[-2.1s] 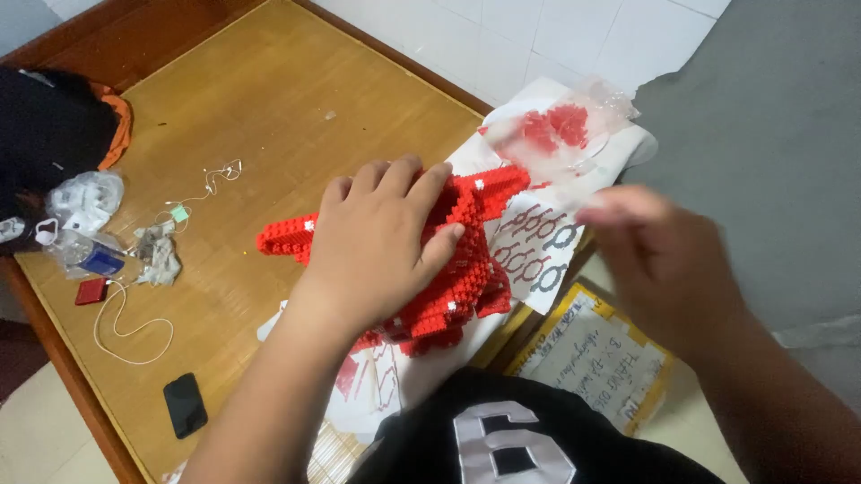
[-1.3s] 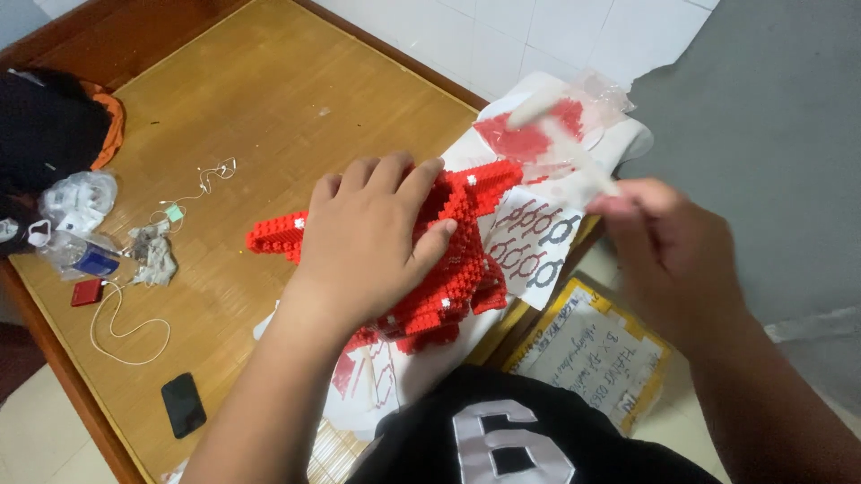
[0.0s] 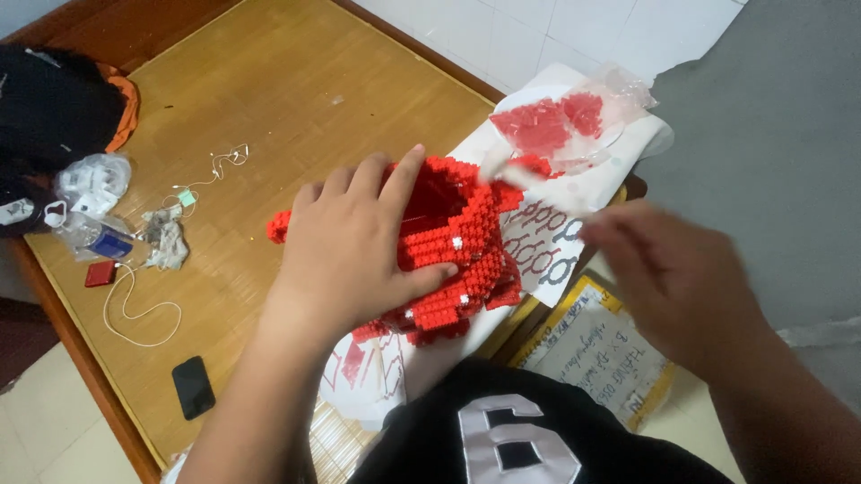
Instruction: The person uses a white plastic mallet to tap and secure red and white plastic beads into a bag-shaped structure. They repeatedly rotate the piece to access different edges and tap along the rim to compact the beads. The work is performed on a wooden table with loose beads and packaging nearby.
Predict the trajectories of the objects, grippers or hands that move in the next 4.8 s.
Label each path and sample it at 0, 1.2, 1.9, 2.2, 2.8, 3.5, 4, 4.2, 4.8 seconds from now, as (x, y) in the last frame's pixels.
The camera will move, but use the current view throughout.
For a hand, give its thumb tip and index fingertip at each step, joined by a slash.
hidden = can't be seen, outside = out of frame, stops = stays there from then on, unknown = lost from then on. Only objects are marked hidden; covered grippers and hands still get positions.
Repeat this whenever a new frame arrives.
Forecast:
white plastic mallet: (527, 181) (524, 184) (590, 109) (561, 153) (555, 210) (543, 202) (555, 214) (589, 215) (532, 251)
red and white bead structure: (430, 249) (430, 250) (431, 253) (429, 249) (433, 254) (443, 251) (431, 253) (427, 256) (410, 266)
left hand: (455, 267)/(417, 147) (454, 267)/(414, 150) (459, 266)/(415, 152) (473, 252)/(397, 148) (443, 270)/(433, 244) (450, 272)/(436, 245) (413, 291)/(377, 247) (407, 294)/(377, 252) (378, 296)/(366, 254)
right hand: (596, 234)/(585, 240) (578, 227)/(602, 270) (647, 180)/(610, 197) (630, 216)/(596, 232) (618, 273)/(594, 271) (629, 248)/(602, 255) (622, 268)/(596, 279) (632, 288)/(595, 292) (585, 345)/(554, 332)

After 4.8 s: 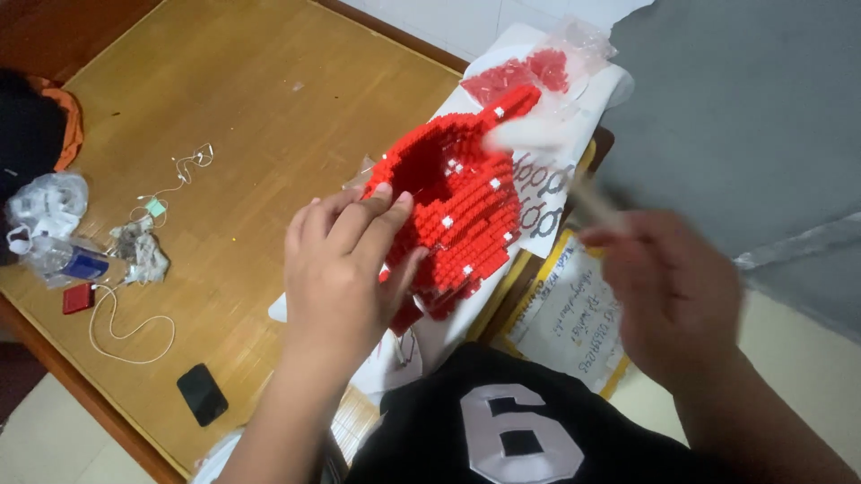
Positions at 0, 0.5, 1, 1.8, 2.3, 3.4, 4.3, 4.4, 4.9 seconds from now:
white plastic mallet: (562, 172) (486, 218) (544, 190) (439, 215) (429, 216) (418, 201) (561, 179) (581, 170) (530, 170)
red and white bead structure: (447, 208) (442, 215) (436, 213) (427, 217) (423, 215) (419, 210) (440, 203) (443, 200) (451, 201)
left hand: (418, 243)/(406, 201) (415, 242)/(404, 204) (394, 243)/(367, 194) (392, 248)/(366, 200) (391, 248)/(362, 198) (393, 248)/(278, 162) (390, 235)/(360, 200) (387, 231)/(360, 198) (389, 236)/(356, 211)
right hand: (623, 243)/(589, 242) (532, 276)/(537, 299) (594, 268)/(558, 269) (502, 265)/(489, 269) (477, 260)/(497, 292) (466, 243)/(480, 280) (606, 229)/(592, 244) (631, 219)/(605, 233) (592, 202)/(603, 225)

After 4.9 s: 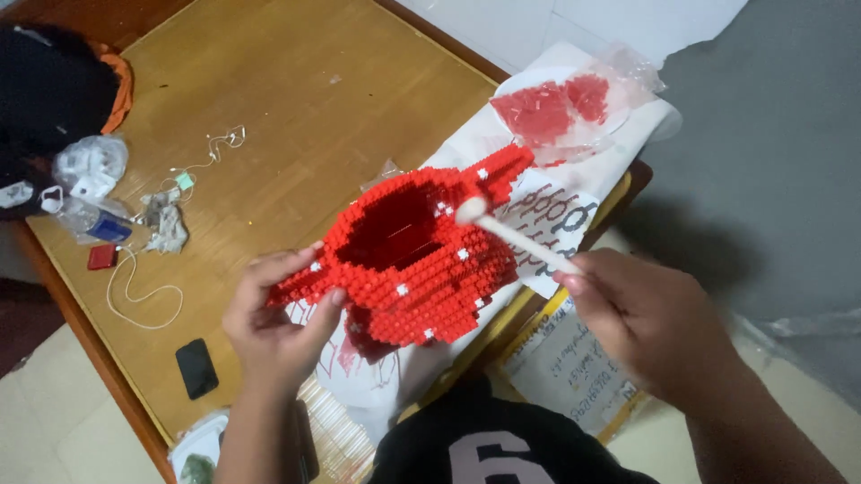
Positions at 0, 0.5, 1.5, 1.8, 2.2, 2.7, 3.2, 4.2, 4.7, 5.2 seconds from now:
white plastic mallet: (511, 235) (559, 207) (571, 202) (605, 185) (526, 222) (599, 175) (503, 246) (452, 248) (456, 246) (384, 303)
red and white bead structure: (417, 258) (420, 261) (418, 258) (418, 257) (419, 256) (420, 259) (414, 257) (411, 271) (391, 283) (360, 298)
left hand: (342, 288)/(310, 258) (311, 271)/(304, 256) (307, 261)/(303, 253) (317, 259)/(306, 254) (317, 260)/(307, 253) (317, 263)/(307, 256) (315, 276)/(288, 249) (345, 339)/(327, 321) (352, 349)/(323, 322) (345, 367)/(312, 303)
right hand: (571, 285)/(581, 310) (618, 268)/(595, 268) (639, 260)/(608, 250) (662, 251)/(631, 241) (589, 270)/(595, 293) (625, 248)/(601, 245) (546, 297)/(537, 327) (530, 306)/(504, 301) (524, 333)/(501, 330) (435, 371)/(444, 366)

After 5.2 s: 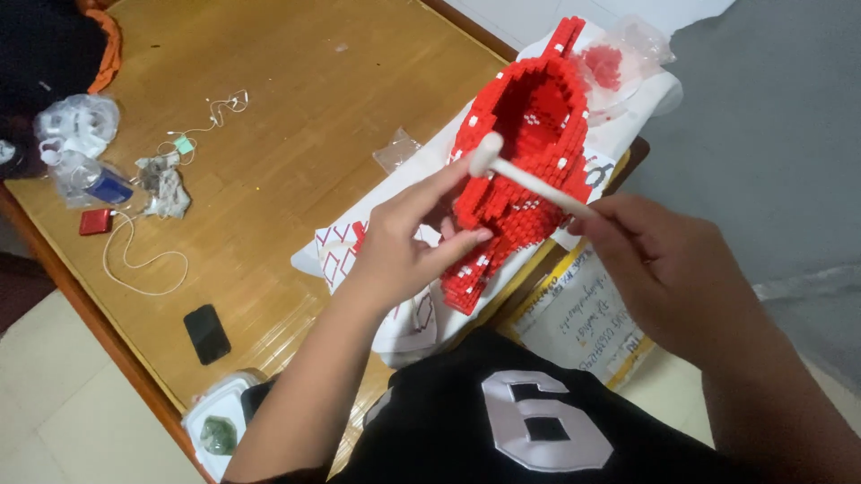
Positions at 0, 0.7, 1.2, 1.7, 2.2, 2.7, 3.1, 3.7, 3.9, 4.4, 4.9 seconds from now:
white plastic mallet: (523, 179) (654, 172) (600, 205) (613, 182) (627, 150) (574, 145) (686, 61) (631, 59) (617, 43) (709, 101) (773, 91)
red and white bead structure: (519, 161) (505, 173) (501, 180) (502, 180) (521, 169) (529, 153) (541, 142) (537, 151) (539, 155) (549, 168) (551, 176)
left hand: (487, 237)/(477, 164) (476, 231)/(484, 159) (472, 216)/(482, 161) (474, 227)/(485, 162) (471, 224)/(467, 205) (459, 220)/(461, 208) (470, 218)/(428, 83) (540, 236)/(480, 120) (524, 219)/(494, 145) (521, 210)/(516, 89) (512, 195)/(510, 123)
right hand: (584, 228)/(576, 236) (657, 282)/(627, 272) (636, 309)/(596, 296) (643, 286)/(613, 281) (678, 237)/(633, 233) (656, 209)/(624, 205) (657, 153)/(639, 146) (603, 119)/(584, 130) (631, 91)/(606, 121) (604, 215)/(660, 196) (686, 153)/(720, 161)

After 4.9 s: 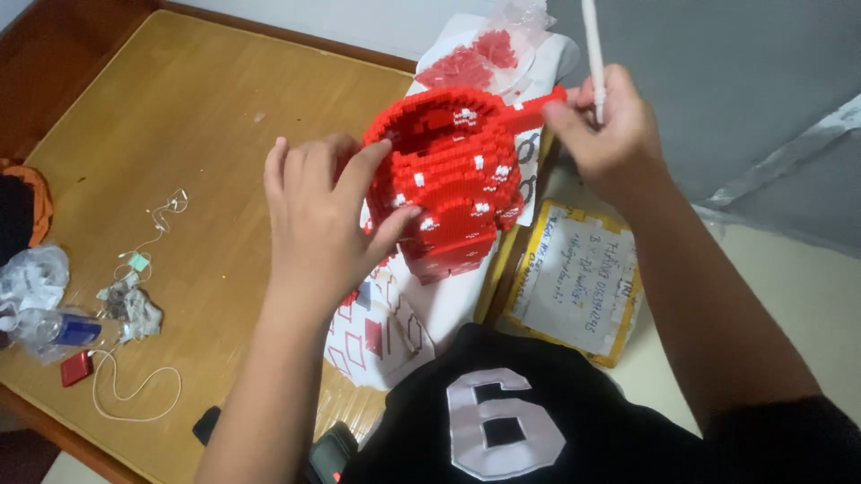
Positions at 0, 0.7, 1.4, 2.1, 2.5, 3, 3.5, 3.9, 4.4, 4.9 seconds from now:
white plastic mallet: (592, 38) (567, 117) (620, 68) (624, 51) (538, 133) (523, 144) (617, 77) (529, 116) (591, 78) (476, 143)
red and white bead structure: (441, 177) (462, 177) (454, 175) stops
left hand: (412, 208)/(380, 147) (469, 188)/(428, 91) (457, 202)/(404, 87) (450, 199)/(403, 98) (450, 198)/(405, 97) (449, 199)/(402, 97) (418, 201)/(364, 114) (430, 203)/(363, 142) (431, 209)/(367, 145) (433, 210)/(368, 146)
right hand: (551, 114)/(579, 111) (601, 170)/(615, 204) (672, 148)/(634, 166) (643, 141)/(616, 166) (573, 188)/(571, 218) (570, 193)/(569, 220) (653, 169)/(612, 203) (563, 194)/(551, 203) (609, 183)/(570, 207) (535, 193)/(523, 214)

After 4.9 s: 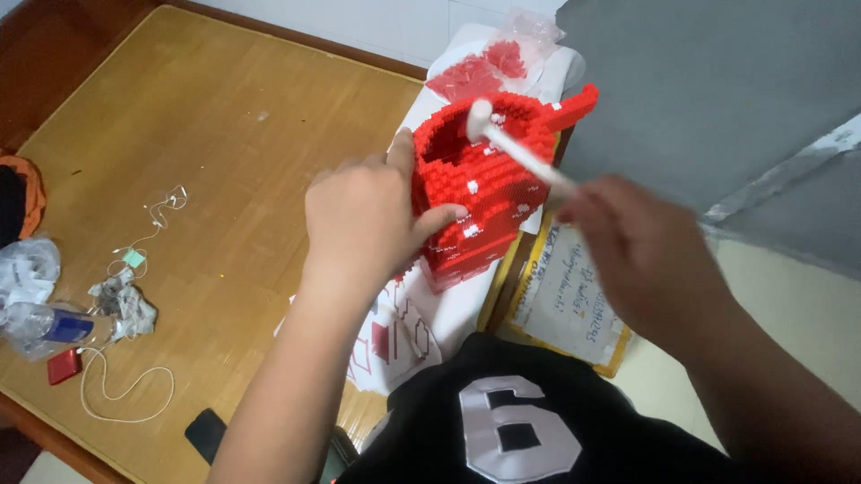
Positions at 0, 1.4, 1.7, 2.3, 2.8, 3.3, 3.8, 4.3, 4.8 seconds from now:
white plastic mallet: (514, 149) (495, 143) (454, 188) (482, 156) (575, 86) (448, 155) (551, 137) (410, 195) (538, 155)
red and white bead structure: (479, 184) (466, 187) (463, 185) (461, 183) (463, 185) (462, 187) (463, 187) (463, 187) (463, 180)
left hand: (461, 215)/(399, 148) (392, 196)/(379, 183) (391, 195)/(378, 186) (390, 194)/(373, 188) (393, 195)/(376, 185) (392, 198)/(375, 187) (392, 197)/(375, 181) (393, 200)/(376, 182) (399, 175)/(388, 154)
right hand: (575, 201)/(556, 221) (563, 191)/(545, 219) (534, 217)/(544, 247) (529, 208)/(531, 235) (574, 190)/(549, 209) (515, 215)/(495, 226) (537, 229)/(510, 225) (467, 232)/(504, 271) (601, 208)/(574, 239)

